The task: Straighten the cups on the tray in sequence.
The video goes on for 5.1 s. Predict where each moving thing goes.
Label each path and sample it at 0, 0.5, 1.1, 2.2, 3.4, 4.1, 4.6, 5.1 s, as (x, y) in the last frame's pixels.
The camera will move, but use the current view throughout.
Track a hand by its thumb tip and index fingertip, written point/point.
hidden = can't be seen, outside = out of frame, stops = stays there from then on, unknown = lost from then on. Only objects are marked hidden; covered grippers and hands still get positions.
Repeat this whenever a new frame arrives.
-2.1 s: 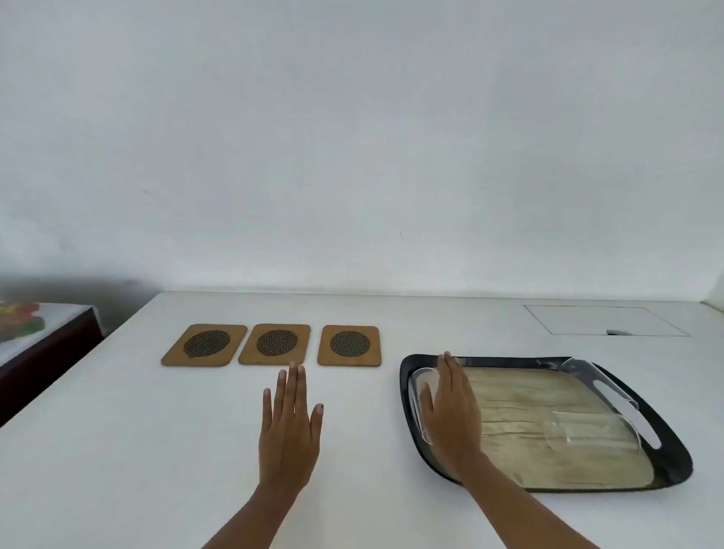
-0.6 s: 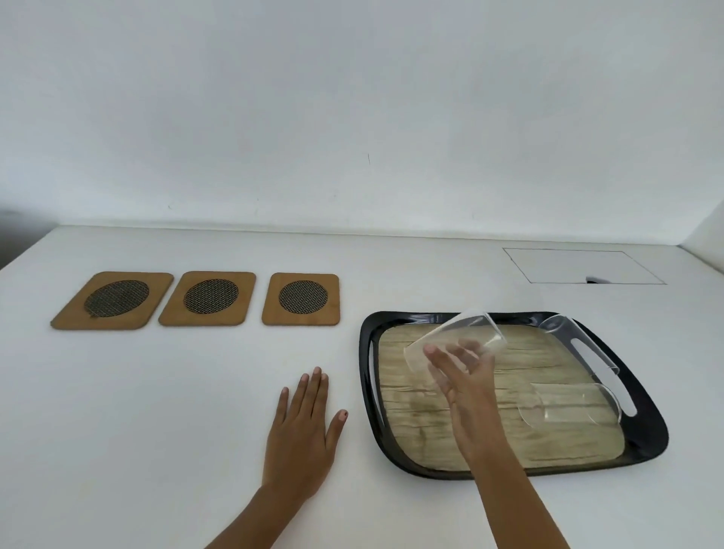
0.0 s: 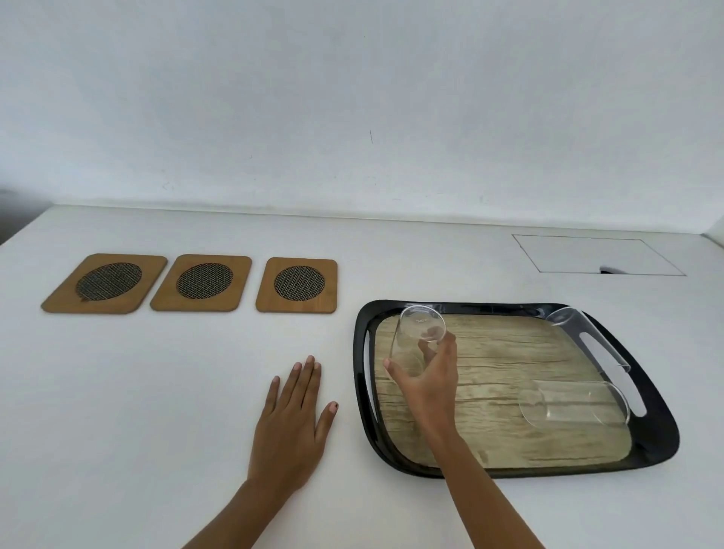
clear glass cup: (574, 404) (574, 404) (574, 404) (494, 340) (486, 339) stops
clear glass cup: (588, 338) (588, 338) (588, 338) (588, 338) (585, 338) (586, 358) (600, 350) (574, 342)
right hand: (383, 361)/(421, 335) (384, 378)/(444, 329) (565, 451)/(562, 374) (463, 355)/(499, 330) (579, 352)/(623, 337) (597, 352)/(583, 366) (560, 353)/(588, 354) (529, 358)/(577, 352)

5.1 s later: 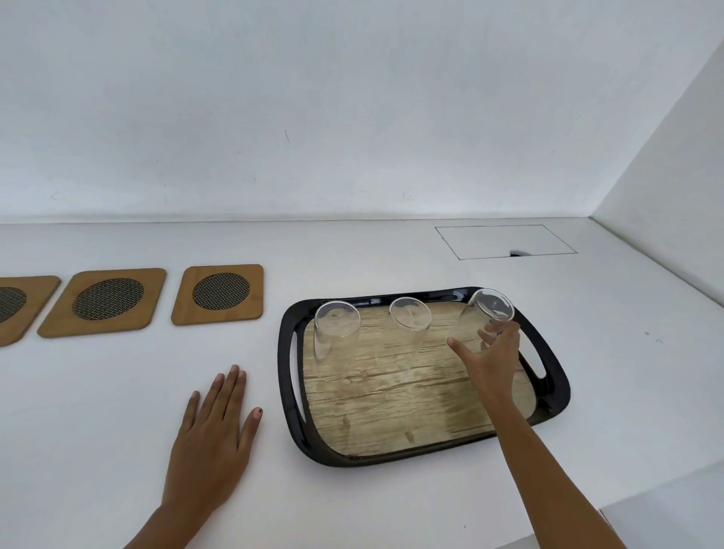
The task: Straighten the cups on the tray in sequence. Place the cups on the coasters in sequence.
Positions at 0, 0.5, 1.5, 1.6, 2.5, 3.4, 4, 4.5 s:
clear glass cup: (337, 334) (337, 334) (337, 334) (337, 334) (338, 337) (224, 258) (219, 263) (218, 263)
left hand: (256, 414)/(237, 371) (256, 412)/(238, 371) (245, 413)/(222, 374) (243, 413)/(223, 374) (230, 390)/(208, 359) (209, 376)/(185, 345) stops
right hand: (447, 339)/(487, 328) (442, 347)/(482, 330) (322, 382)/(361, 343) (313, 379)/(363, 340) (314, 360)/(347, 335) (195, 280)/(233, 256) (195, 283)/(228, 260) (197, 282)/(248, 244)

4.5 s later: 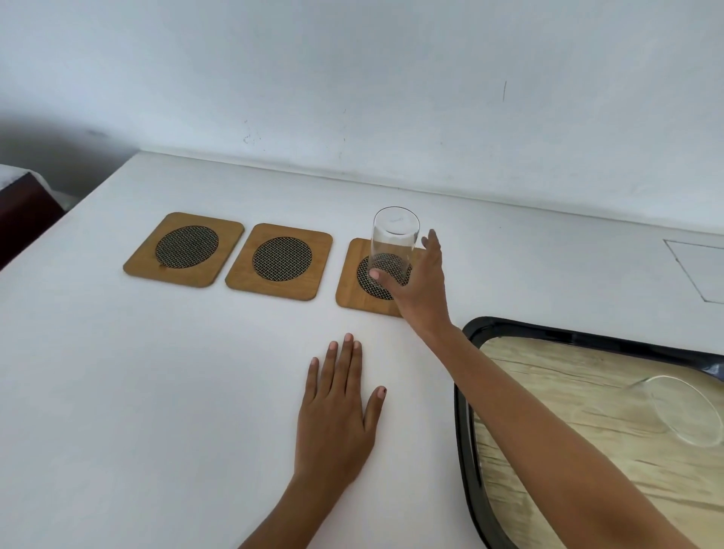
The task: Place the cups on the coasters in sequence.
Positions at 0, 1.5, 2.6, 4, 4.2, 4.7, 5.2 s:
clear glass cup: (658, 409) (637, 414) (297, 237) (274, 231) stops
left hand: (376, 387)/(353, 340) (366, 425)/(341, 371) (235, 380)/(211, 339) (244, 380)/(216, 335) (287, 390)/(258, 340) (433, 439)/(403, 373) (462, 452)/(418, 398)
right hand: (371, 268)/(429, 231) (578, 431)/(670, 423) (265, 267)/(309, 221) (304, 268)/(324, 238) (368, 299)/(384, 273) (607, 441)/(652, 427) outside

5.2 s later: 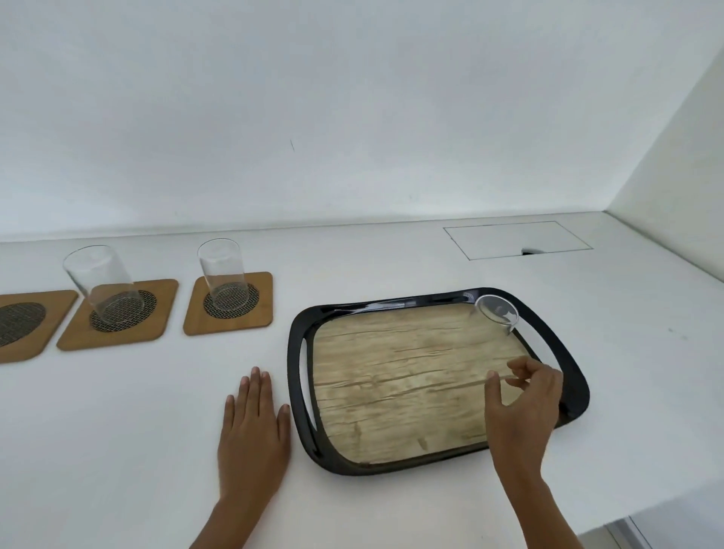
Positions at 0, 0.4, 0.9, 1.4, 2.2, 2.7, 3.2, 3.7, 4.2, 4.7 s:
clear glass cup: (489, 324) (487, 323) (481, 323) (430, 307) (118, 338) outside outside outside stops
left hand: (285, 400)/(263, 383) (287, 401)/(261, 378) (287, 403)/(261, 381) (252, 408)/(226, 376) outside outside outside outside stops
right hand: (489, 370)/(513, 361) (456, 343)/(506, 325) (449, 338)/(485, 325) (393, 331)/(426, 304) (59, 388)/(129, 334) outside outside outside outside outside

